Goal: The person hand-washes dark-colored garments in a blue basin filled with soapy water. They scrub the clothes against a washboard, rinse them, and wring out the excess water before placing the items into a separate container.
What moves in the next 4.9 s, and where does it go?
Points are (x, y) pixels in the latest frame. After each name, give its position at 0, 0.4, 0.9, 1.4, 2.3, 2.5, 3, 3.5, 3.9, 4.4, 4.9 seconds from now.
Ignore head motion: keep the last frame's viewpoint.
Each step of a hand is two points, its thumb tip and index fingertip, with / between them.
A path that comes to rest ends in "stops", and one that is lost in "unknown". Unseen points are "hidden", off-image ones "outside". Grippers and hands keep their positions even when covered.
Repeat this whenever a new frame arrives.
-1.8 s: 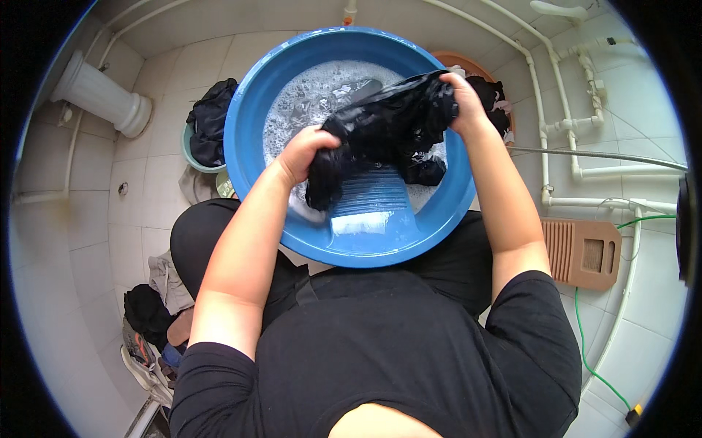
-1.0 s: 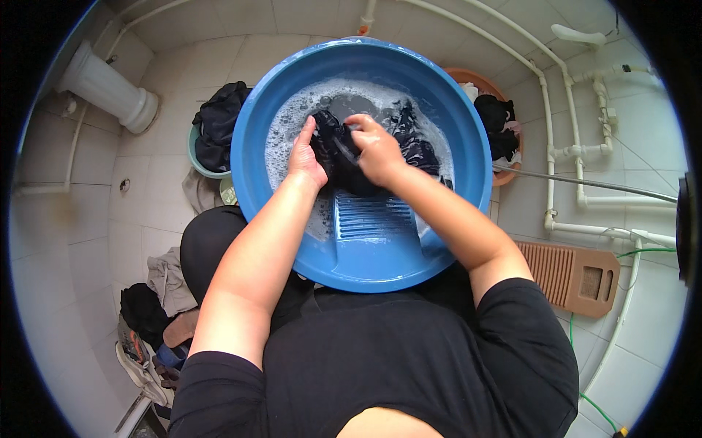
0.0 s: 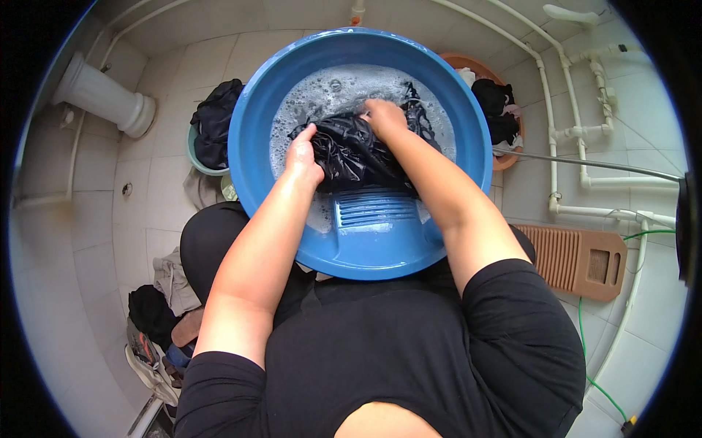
wet black garment: (360, 151) (348, 147) (354, 140) (368, 141) (355, 145) (355, 142) (378, 147) (354, 146) (355, 140) (370, 153) (367, 169)
left hand: (314, 123)/(328, 125) (297, 120)/(309, 116) (310, 134)/(296, 136) (298, 115)/(313, 117) (288, 127)/(306, 122) (291, 126)/(293, 125) (322, 122)/(337, 128) (294, 117)/(328, 114) (303, 119)/(308, 118) (352, 139)/(355, 141) (367, 151)/(360, 132)
right hand: (361, 118)/(368, 109) (350, 145)/(360, 118) (342, 101)/(355, 90) (316, 160)/(314, 135) (343, 100)/(356, 99) (359, 112)/(374, 106) (323, 137)/(333, 142) (336, 93)/(349, 102) (354, 110)/(363, 97) (364, 113)/(378, 109) (371, 137)/(355, 120)

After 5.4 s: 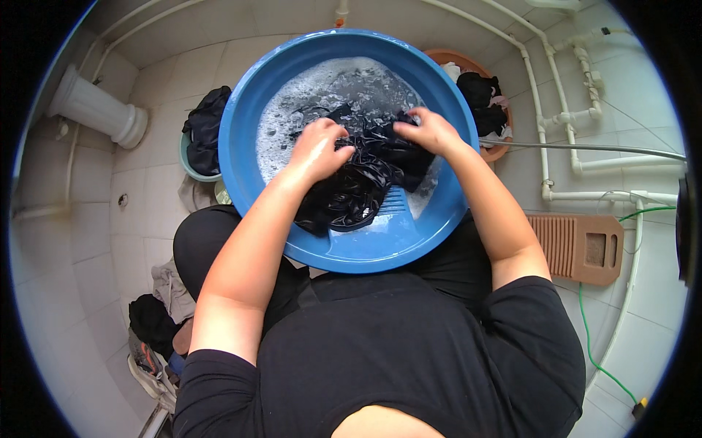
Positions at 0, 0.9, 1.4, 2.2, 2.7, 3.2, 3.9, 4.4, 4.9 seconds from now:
wet black garment: (360, 170) (357, 161) (355, 169) (341, 167) (337, 170) (338, 180) (331, 185) (335, 191) (345, 182)
left hand: (350, 149)/(344, 132) (347, 161)/(343, 142) (364, 177)/(344, 152) (333, 155)/(331, 131) (315, 130)/(331, 131) (323, 134)/(339, 136) (311, 120)/(334, 128) (324, 131)/(339, 130) (339, 124)/(358, 131)
right hand: (401, 126)/(414, 116) (417, 150)/(414, 129) (398, 155)/(398, 134) (383, 131)/(396, 134) (309, 195)/(314, 182) (335, 144)/(345, 142) (315, 170)/(325, 162) (317, 150)/(326, 153) (361, 115)/(372, 120)

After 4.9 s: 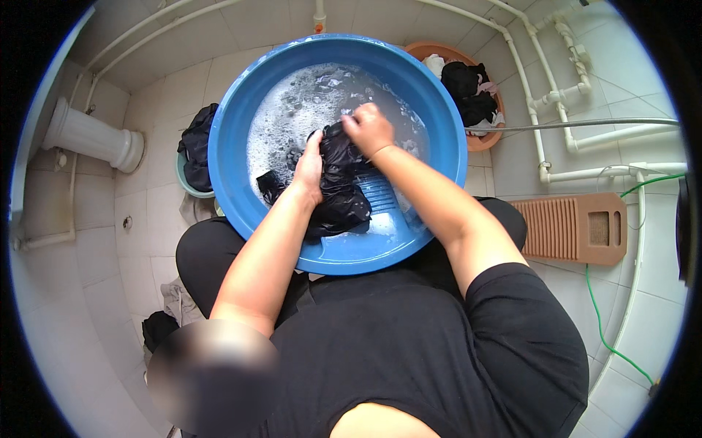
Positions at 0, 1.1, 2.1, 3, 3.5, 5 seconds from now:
wet black garment: (335, 186) (331, 194) (326, 192) (331, 185) (338, 184) (329, 163)
left hand: (321, 129)/(342, 135) (316, 138)/(328, 139) (296, 124)/(312, 121) (314, 126)/(340, 130) (319, 129)/(328, 120) (331, 194)/(336, 154)
right hand: (344, 118)/(355, 122) (318, 139)/(328, 147) (310, 162)/(315, 154) (343, 111)/(351, 118) (345, 136)/(349, 129) (381, 149)/(382, 139)

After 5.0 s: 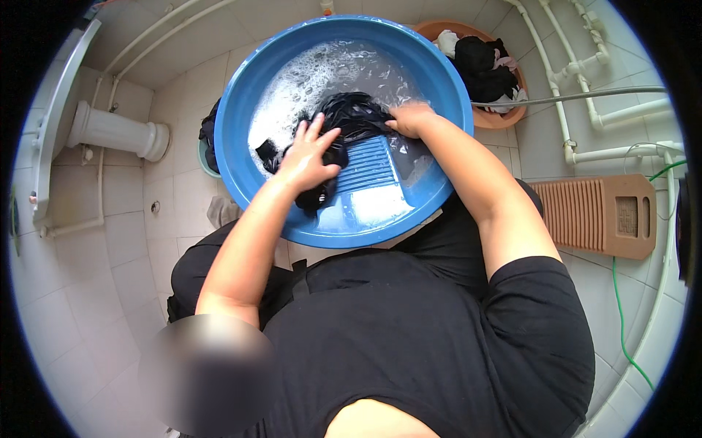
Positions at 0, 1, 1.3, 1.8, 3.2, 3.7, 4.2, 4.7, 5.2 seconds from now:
wet black garment: (335, 140) (283, 94) (290, 43) (332, 115) (321, 85) (329, 136) (351, 158) (353, 160) (356, 163)
left hand: (334, 170)/(338, 130) (276, 47)/(269, 28) outside (286, 121)/(270, 109) (289, 101)/(299, 94) (303, 128)/(303, 113) (344, 126)/(337, 136) (346, 140)/(343, 149) (345, 160)/(341, 151)
right hand: (390, 125)/(392, 116) (345, 122)/(353, 73) (305, 70)/(308, 59) (399, 92)/(370, 73) (362, 77)/(349, 66) (345, 112)/(357, 97) (349, 139)/(356, 141) (348, 155)/(353, 149) (349, 166)/(359, 156)

